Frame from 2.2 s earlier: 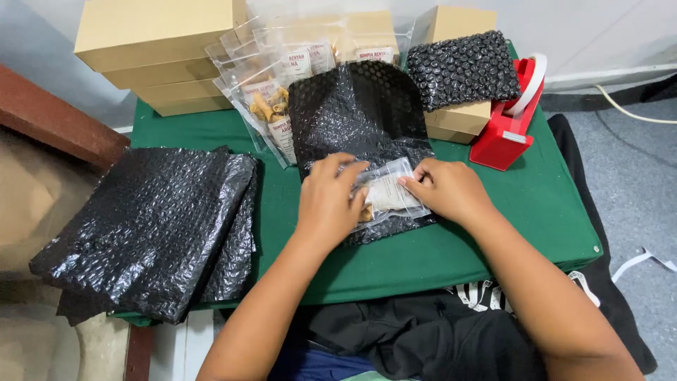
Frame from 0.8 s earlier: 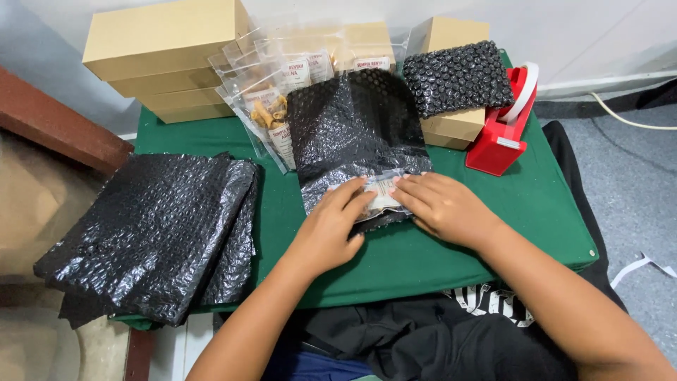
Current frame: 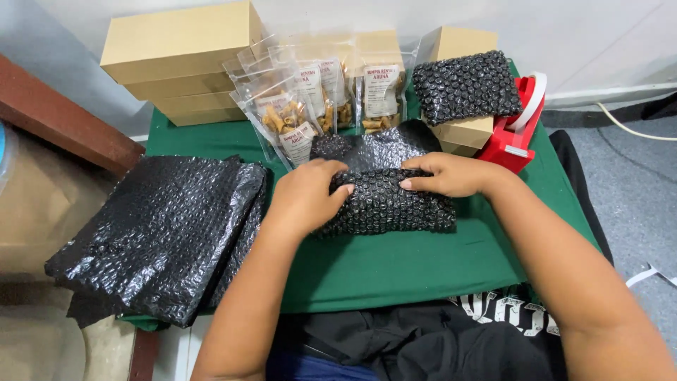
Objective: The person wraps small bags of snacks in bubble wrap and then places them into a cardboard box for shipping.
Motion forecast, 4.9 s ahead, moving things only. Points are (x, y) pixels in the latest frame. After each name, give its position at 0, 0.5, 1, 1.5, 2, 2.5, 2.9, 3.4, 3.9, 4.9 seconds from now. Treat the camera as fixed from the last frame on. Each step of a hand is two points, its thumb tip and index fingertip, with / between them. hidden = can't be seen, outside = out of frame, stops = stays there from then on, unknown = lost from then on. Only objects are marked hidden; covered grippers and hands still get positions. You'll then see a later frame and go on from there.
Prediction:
black bubble wrap sheet: (383, 190) (385, 193) (386, 195) (389, 195) (388, 196) (390, 184) (390, 182) (392, 175) (376, 138) (382, 145)
left hand: (349, 188)/(345, 169) (390, 226)/(385, 185) (392, 239)/(387, 187) (365, 226)/(383, 184) (361, 218)/(369, 189) (367, 179)/(360, 158) (373, 194)/(391, 171) (374, 199)/(387, 160) (363, 169)/(370, 155) (376, 166)/(351, 110)
right hand: (413, 177)/(402, 180) (401, 183)/(404, 192) (432, 182)/(447, 176) (418, 224)/(394, 192) (427, 219)/(403, 191) (415, 183)/(410, 169) (411, 180)/(411, 164) (442, 167)/(439, 139) (443, 133)/(441, 110) (399, 136)/(393, 135)

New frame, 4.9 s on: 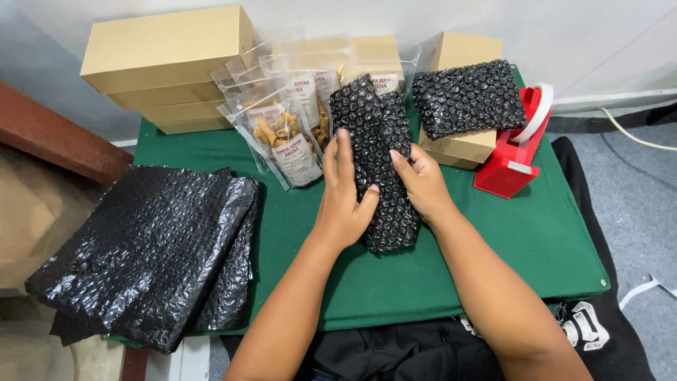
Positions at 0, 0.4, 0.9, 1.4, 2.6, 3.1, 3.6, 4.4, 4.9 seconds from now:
black bubble wrap sheet: (378, 164) (379, 170) (379, 169) (378, 162) (330, 135) (385, 166) (382, 171) (374, 171) (376, 171)
left hand: (371, 187)/(345, 128) (375, 189)/(390, 152) (393, 185)/(364, 134) (395, 191)/(381, 164) (360, 166)/(346, 147) (400, 199)/(387, 168) (391, 191)/(384, 170) (382, 185)/(376, 169) (383, 185)/(375, 169)
right hand: (396, 152)/(390, 150) (399, 152)/(389, 151) (382, 164)/(386, 145) (387, 159)/(390, 145) (379, 182)/(378, 181) (391, 165)/(394, 158) (389, 166)/(391, 161) (482, 138)/(485, 115) (545, 132)/(544, 130)

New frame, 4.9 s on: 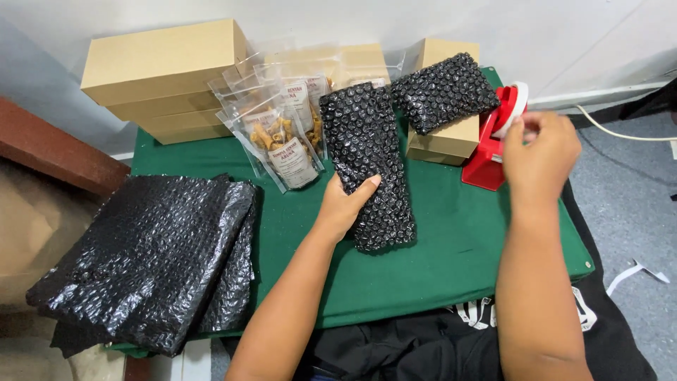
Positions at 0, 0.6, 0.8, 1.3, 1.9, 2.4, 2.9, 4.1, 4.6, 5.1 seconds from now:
piece of clear tape: hidden (503, 147) (502, 148) (495, 160) (489, 180) (406, 196) (387, 189) (382, 176) stops
left hand: (376, 178)/(368, 165) (378, 179)/(368, 167) (377, 180)/(369, 166) (378, 181)/(371, 168) (376, 182)/(369, 166) (380, 184)/(369, 172) (381, 188)/(374, 175) (377, 183)/(359, 177) (372, 184)/(363, 168) (374, 187)/(369, 168)
right hand: (521, 124)/(521, 122) (507, 144)/(499, 148) (504, 145)/(500, 149) (500, 165)/(500, 159) (492, 182)/(491, 182) (413, 196)/(411, 200) (395, 189)/(409, 196) (396, 152)/(410, 170) (397, 170)/(397, 171) (399, 162)/(399, 155)

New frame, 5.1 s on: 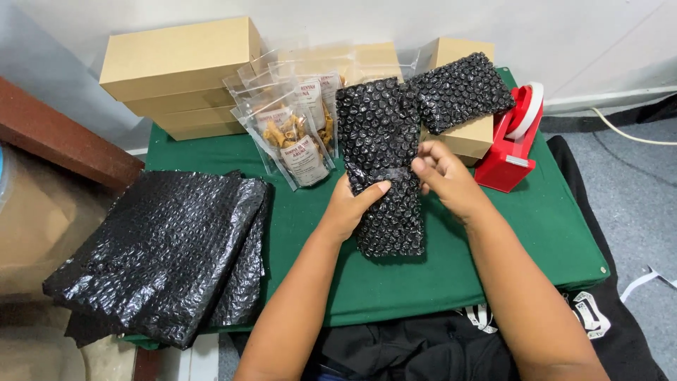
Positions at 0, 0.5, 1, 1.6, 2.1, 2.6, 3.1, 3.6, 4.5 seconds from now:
piece of clear tape: hidden hidden hidden hidden (512, 163) (501, 180) (437, 206) (399, 197) (400, 190)
left hand: (388, 186)/(384, 167) (398, 189)/(389, 168) (401, 202)/(382, 163) (396, 194)/(381, 165) (398, 194)/(382, 165) (396, 199)/(379, 165) (400, 201)/(383, 166) (401, 201)/(387, 170) (396, 203)/(383, 163)
right hand: (414, 161)/(413, 155) (395, 170)/(395, 166) (408, 172)/(421, 157) (524, 149)/(509, 153) (522, 163)/(518, 158) (506, 183)/(507, 183) (439, 206)/(438, 208) (404, 194)/(416, 205) (413, 190)/(419, 186)

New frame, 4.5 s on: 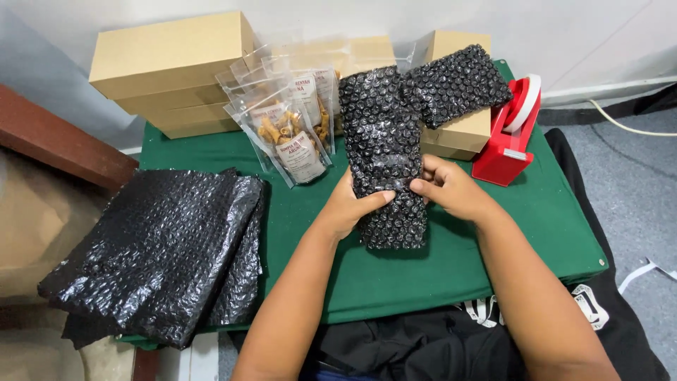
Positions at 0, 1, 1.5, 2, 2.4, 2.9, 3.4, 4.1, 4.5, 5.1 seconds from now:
black bubble wrap sheet: (384, 159) (370, 148) (355, 149) (359, 155) (372, 167) (385, 180) (391, 184) (386, 181) (378, 173) (390, 155)
piece of clear tape: (390, 160) (377, 144) (368, 149) (373, 157) (383, 169) hidden hidden hidden hidden hidden
piece of clear tape: (396, 184) (388, 165) (379, 167) (380, 177) (386, 188) hidden hidden hidden hidden hidden
piece of clear tape: hidden (510, 144) (503, 165) (499, 174) (479, 192) (407, 164) (397, 164) (399, 158) (375, 147) (391, 140)
left hand: (391, 198)/(377, 158) (384, 184)/(359, 151) (346, 155)/(349, 142) (350, 158)/(353, 146) (374, 167)/(356, 154) (392, 184)/(387, 169) (396, 188)/(393, 171) (388, 183)/(383, 169) (373, 166)/(378, 157) (388, 156)/(379, 139)
right hand: (408, 184)/(414, 180) (523, 144)/(511, 140) (510, 165)/(507, 164) (503, 181)/(504, 180) (482, 192)/(484, 195) (413, 165)/(423, 173) (404, 167)/(423, 177) (409, 157)/(443, 172) (388, 140)/(389, 142) (404, 131)/(404, 120)

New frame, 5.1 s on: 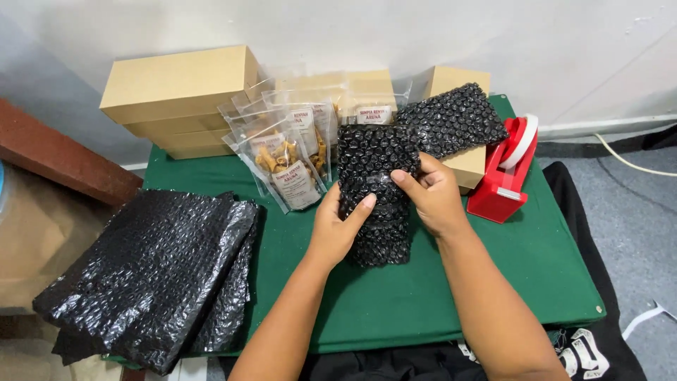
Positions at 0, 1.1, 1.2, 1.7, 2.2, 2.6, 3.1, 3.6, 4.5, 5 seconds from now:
black bubble wrap sheet: (378, 193) (371, 175) (375, 178) (382, 191) (384, 218) (386, 230) (388, 237) (399, 235) (394, 205) (378, 167)
left hand: (374, 195)/(368, 176) (376, 186)/(363, 147) (381, 184)/(370, 148) (381, 187)/(381, 169) (365, 181)/(365, 153) (365, 190)/(368, 181) (363, 193)/(366, 181) (351, 171)/(370, 201) (381, 208)/(375, 165) (354, 162)/(360, 149)
right hand: (392, 169)/(393, 159) (395, 173)/(406, 147) (400, 173)/(415, 143) (399, 177)/(411, 161) (398, 172)/(397, 158) (400, 182)/(402, 169) (408, 193)/(400, 184) (402, 180)/(403, 183) (413, 164)/(412, 151) (423, 150)/(400, 147)

